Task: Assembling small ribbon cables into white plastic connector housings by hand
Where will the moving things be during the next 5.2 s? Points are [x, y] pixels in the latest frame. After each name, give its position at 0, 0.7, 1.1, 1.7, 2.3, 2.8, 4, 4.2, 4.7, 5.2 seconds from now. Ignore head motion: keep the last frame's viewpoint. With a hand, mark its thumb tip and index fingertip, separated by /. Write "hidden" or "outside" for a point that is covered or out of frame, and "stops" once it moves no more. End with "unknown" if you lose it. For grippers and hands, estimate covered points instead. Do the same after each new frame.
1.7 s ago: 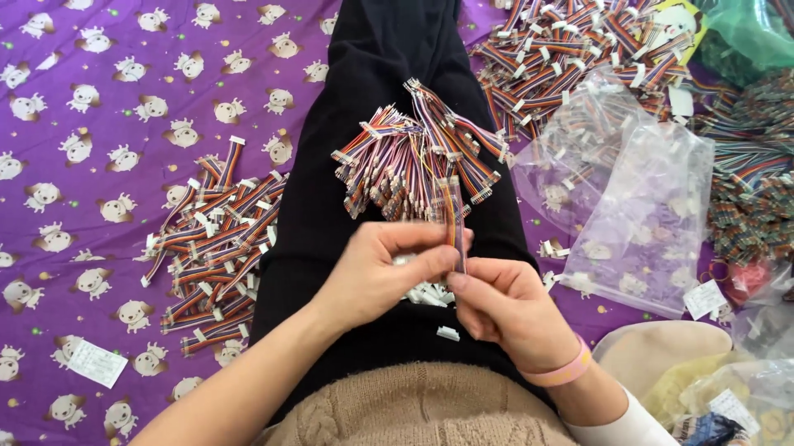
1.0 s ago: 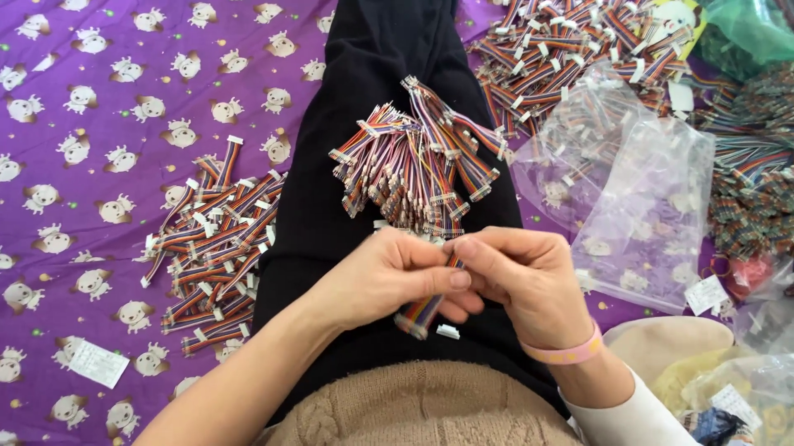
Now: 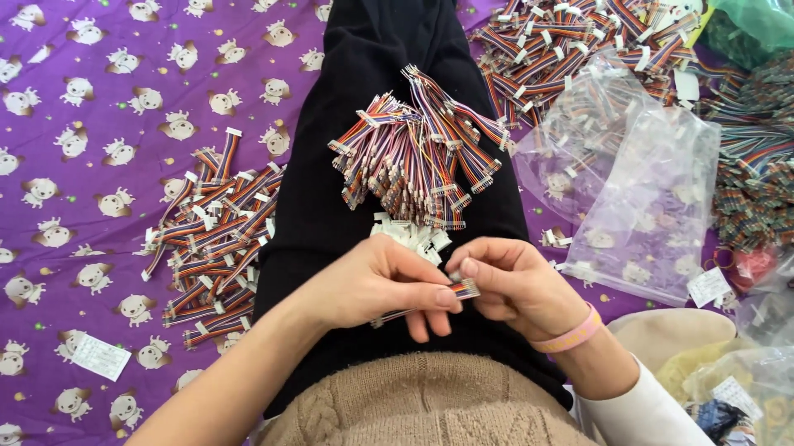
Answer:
rainbow ribbon cable: [424, 305] [396, 290] [400, 288] [410, 275] [419, 269] [420, 258] [420, 250] [420, 250] [416, 261] [328, 251]
white plastic connector housing: [457, 275] [457, 275] [457, 274] [453, 264] [461, 264] [459, 253] [454, 247] [454, 247] [453, 257] [359, 236]
left hand: [445, 299]/[458, 298] [426, 288]/[434, 295] [425, 289]/[434, 294] [427, 275]/[434, 297] [426, 258]/[432, 287] [434, 261]/[428, 289] [430, 253]/[422, 261] [433, 256]/[430, 264] [421, 248]/[417, 257] [253, 214]/[244, 217]
right hand: [468, 264]/[454, 268] [470, 280]/[456, 260] [470, 280]/[457, 258] [460, 272]/[458, 258] [464, 267]/[459, 251] [467, 263]/[459, 248] [459, 257]/[453, 243] [460, 256]/[453, 242] [459, 263]/[447, 248] [490, 192]/[507, 188]

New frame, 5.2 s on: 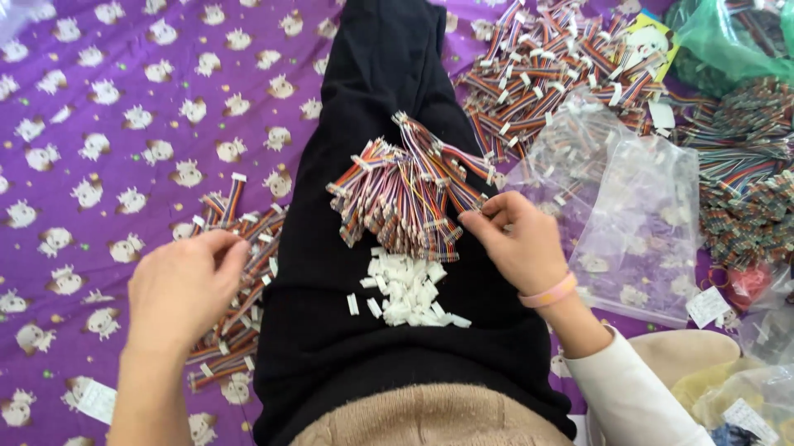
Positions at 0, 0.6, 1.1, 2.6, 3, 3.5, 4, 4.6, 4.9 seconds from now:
rainbow ribbon cable: [320, 281] [238, 276] stops
white plastic connector housing: [350, 266] [241, 246] stops
rainbow ribbon cable: [462, 192] [441, 263] [418, 239] [390, 300] [385, 325] [378, 327] [370, 322] [373, 319] [382, 311]
white plastic connector housing: hidden hidden hidden [423, 274] [417, 288] [430, 307] [432, 298] stops
left hand: [248, 249]/[239, 252] [421, 278]/[446, 271] [433, 272]/[450, 269] [409, 293]/[417, 313] [408, 310]/[415, 331] [407, 320]/[408, 337] [404, 316]/[402, 333] [406, 314]/[404, 331] [409, 309]/[405, 327]
right hand: [470, 221]/[486, 216] [440, 305]/[437, 328] [430, 297]/[422, 312] [445, 280]/[423, 269] [436, 290]/[413, 274] [438, 309]/[416, 297] [445, 303]/[425, 289] stops

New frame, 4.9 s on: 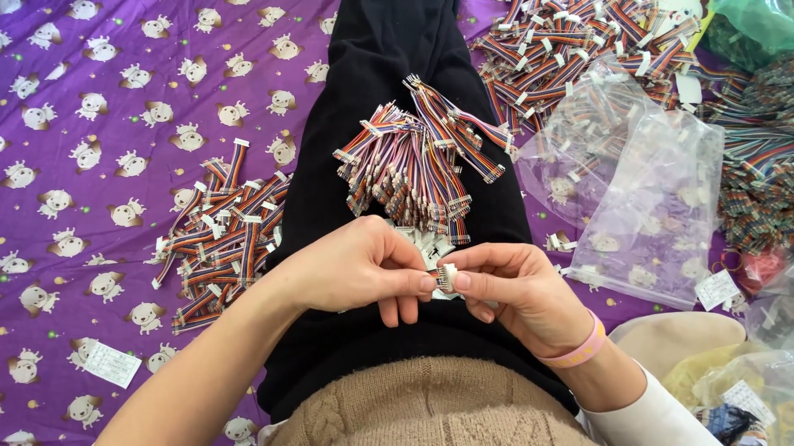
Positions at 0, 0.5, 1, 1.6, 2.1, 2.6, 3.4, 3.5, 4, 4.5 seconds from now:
rainbow ribbon cable: [397, 290] [407, 284] [410, 280] [410, 274] [418, 274] [431, 257] stops
white plastic connector housing: [449, 276] [452, 277] [451, 275] [448, 272] [455, 257] stops
left hand: [426, 289]/[421, 307] [425, 287]/[420, 307] [425, 286]/[414, 306] [427, 284]/[421, 302] [435, 260]/[438, 280] [428, 257]/[427, 244] [432, 250]/[433, 234] [432, 250]/[435, 234] [438, 252]/[430, 243] [439, 258]/[437, 251]
right hand: [461, 283]/[446, 268] [466, 282]/[450, 271] [464, 280]/[453, 270] [457, 279]/[446, 267] [463, 268]/[450, 255] [468, 259]/[455, 245] stops

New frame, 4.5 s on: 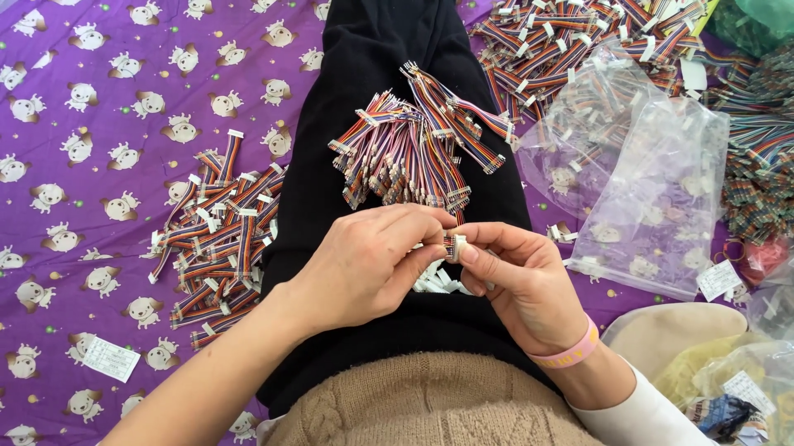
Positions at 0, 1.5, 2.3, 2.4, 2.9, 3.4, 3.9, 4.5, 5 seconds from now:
rainbow ribbon cable: [432, 249] [422, 253] [442, 245] [444, 244] [440, 247] [424, 251] [427, 251] [427, 233] hidden
white plastic connector housing: [459, 248] [457, 251] [460, 243] [462, 243] [457, 246] [457, 247] [450, 251] [447, 235] hidden
rainbow ribbon cable: [478, 145] [478, 145] [478, 145] [478, 145] [478, 145] [478, 145] [478, 145] [478, 145] [484, 164]
left hand: [437, 253]/[435, 246] [436, 257]/[436, 261] [438, 247]/[441, 234] [438, 243]/[440, 229] [435, 245]/[442, 233] [437, 255]/[430, 266] [434, 255]/[417, 279] [430, 240]/[422, 252] [282, 214]/[274, 197]
right hand: [470, 254]/[458, 237] [464, 259]/[453, 245] [467, 251]/[456, 235] [469, 250]/[456, 233] [464, 253]/[454, 237] [465, 254]/[455, 239] [449, 261]/[446, 247] [456, 245]/[445, 229] [509, 183]/[507, 195]

